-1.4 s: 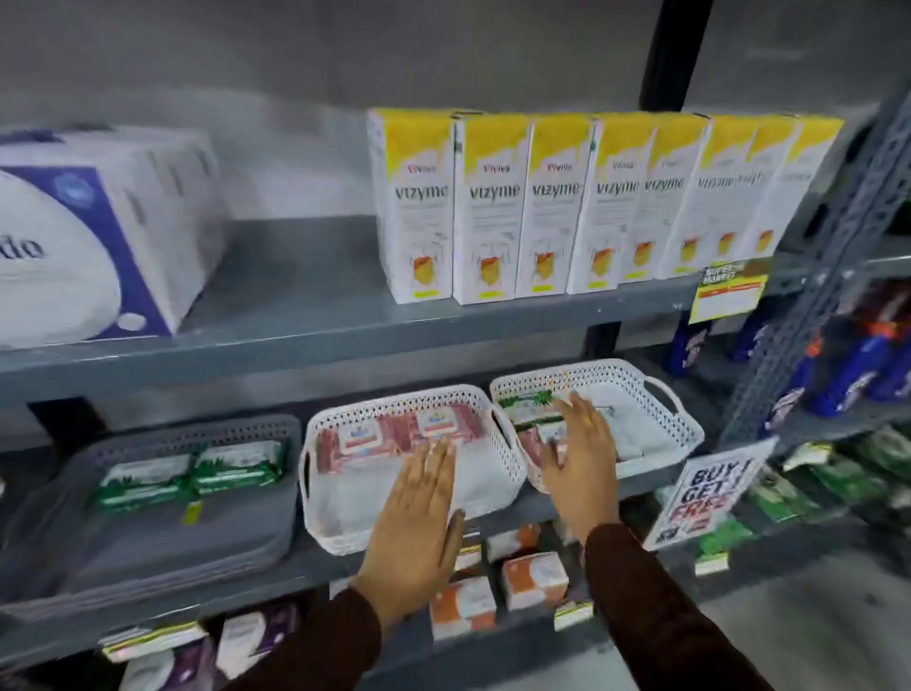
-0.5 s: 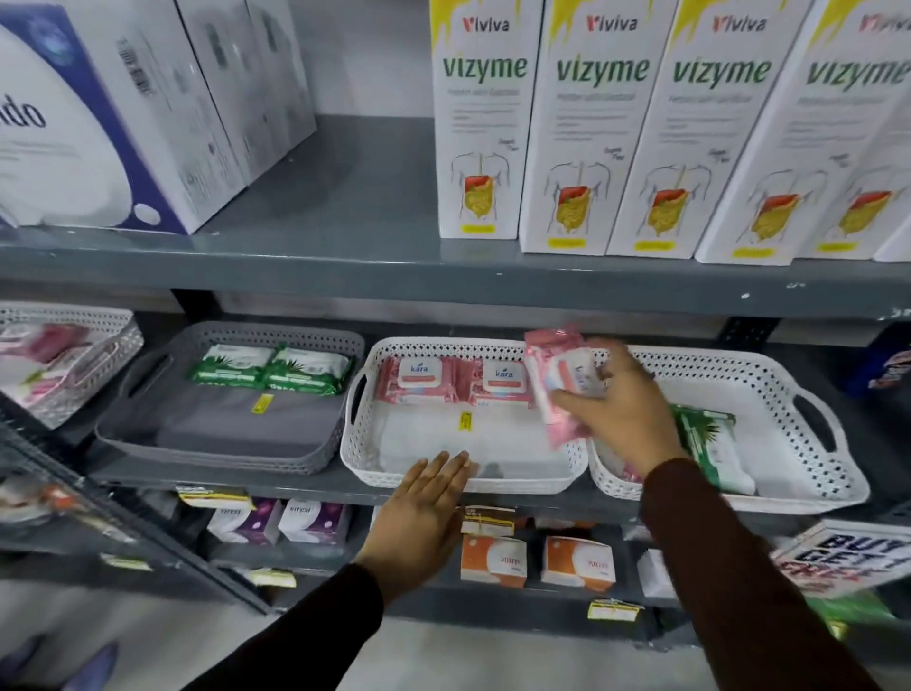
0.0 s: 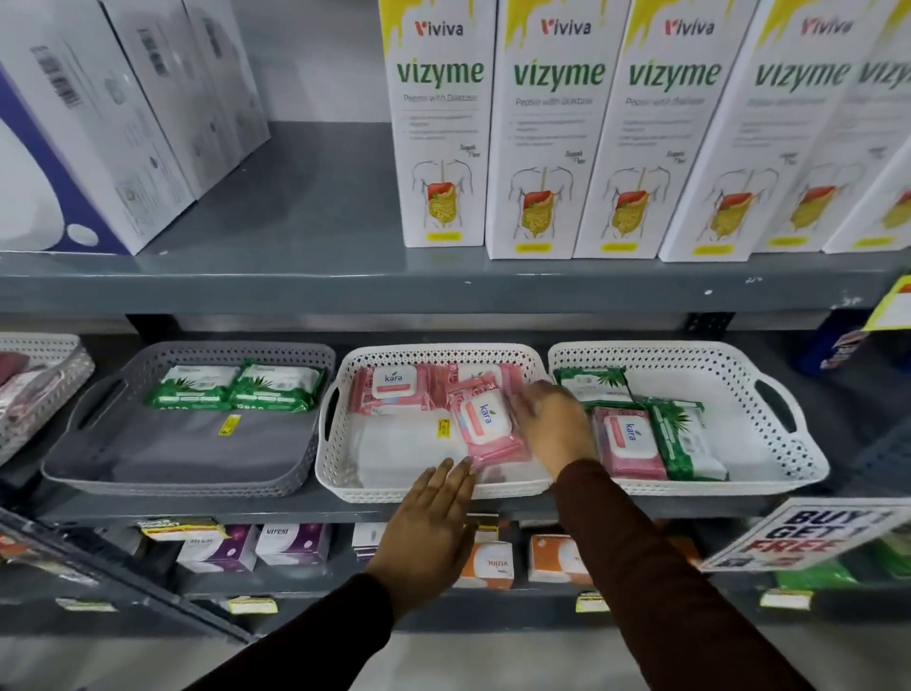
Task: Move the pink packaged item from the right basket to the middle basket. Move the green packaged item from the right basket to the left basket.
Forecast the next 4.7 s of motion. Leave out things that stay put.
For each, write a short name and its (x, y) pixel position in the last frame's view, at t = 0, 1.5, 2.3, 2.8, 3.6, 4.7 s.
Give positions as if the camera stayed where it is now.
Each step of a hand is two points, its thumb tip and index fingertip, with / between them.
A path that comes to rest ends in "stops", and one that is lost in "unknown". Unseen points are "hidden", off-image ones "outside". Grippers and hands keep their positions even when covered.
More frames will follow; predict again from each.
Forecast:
pink Kara wipes pack: (485, 420) (394, 424) stops
pink Kara wipes pack: (629, 440) (472, 424) (483, 426) stops
green and white wipes pack: (686, 439) (686, 439) (659, 383) (295, 383) (265, 411) (265, 411)
green and white wipes pack: (594, 386) (594, 386) (594, 386) (594, 386) (594, 386) (601, 427)
left hand: (474, 523)/(472, 473) (421, 526)/(419, 478) (508, 525)/(504, 477) (238, 511)/(227, 474) (333, 512)/(328, 474) (432, 522)/(421, 480)
right hand: (516, 405)/(521, 406) (498, 391)/(492, 388) (643, 410)/(675, 390) (305, 426)/(309, 387) (475, 390)/(474, 377) (602, 443)/(626, 423)

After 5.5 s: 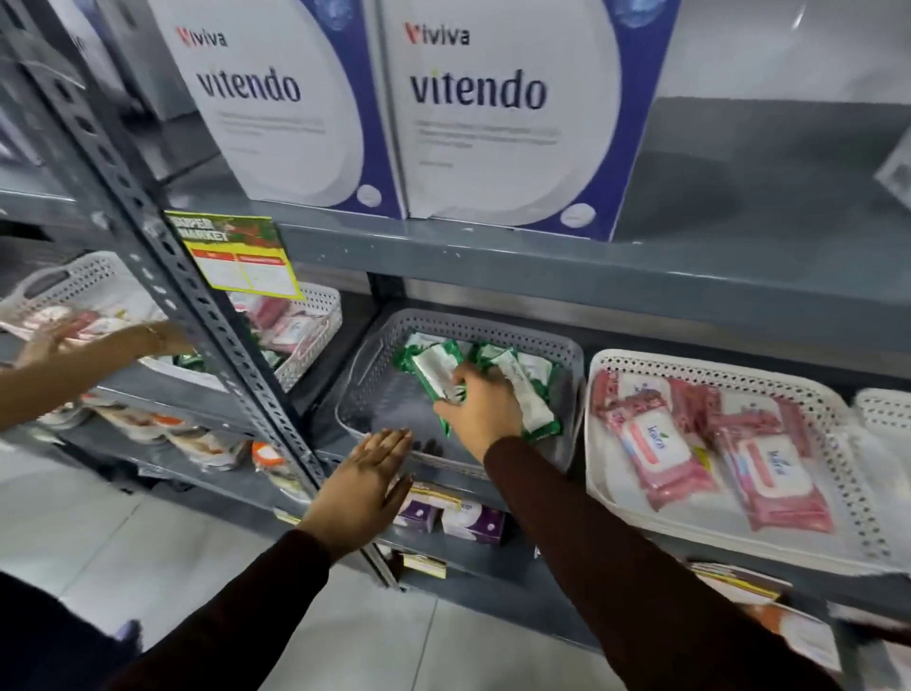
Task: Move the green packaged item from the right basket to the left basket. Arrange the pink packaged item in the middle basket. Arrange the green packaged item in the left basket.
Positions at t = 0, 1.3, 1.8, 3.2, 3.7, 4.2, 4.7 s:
pink Kara wipes pack: (656, 446) (656, 482) (656, 474) (667, 457) stops
pink Kara wipes pack: (773, 473) (767, 489) (778, 501) (755, 468) stops
green and white wipes pack: (524, 395) (524, 395) (524, 395) (502, 396) (517, 426) (515, 425) (524, 425)
green and white wipes pack: (438, 370) (456, 379) (456, 379) (428, 371) (427, 391) (418, 389) (418, 387)
left hand: (410, 475)/(405, 437) (642, 472)/(676, 455) (663, 480)/(653, 447) (439, 350)/(416, 343) (415, 408)/(441, 376) (427, 407)/(451, 373) (438, 364)/(443, 336)
right hand: (436, 405)/(456, 391) (801, 522)/(759, 468) (790, 526)/(758, 483) (513, 413)/(502, 377) (528, 435)/(478, 394) (470, 425)/(478, 381) (481, 375)/(494, 348)

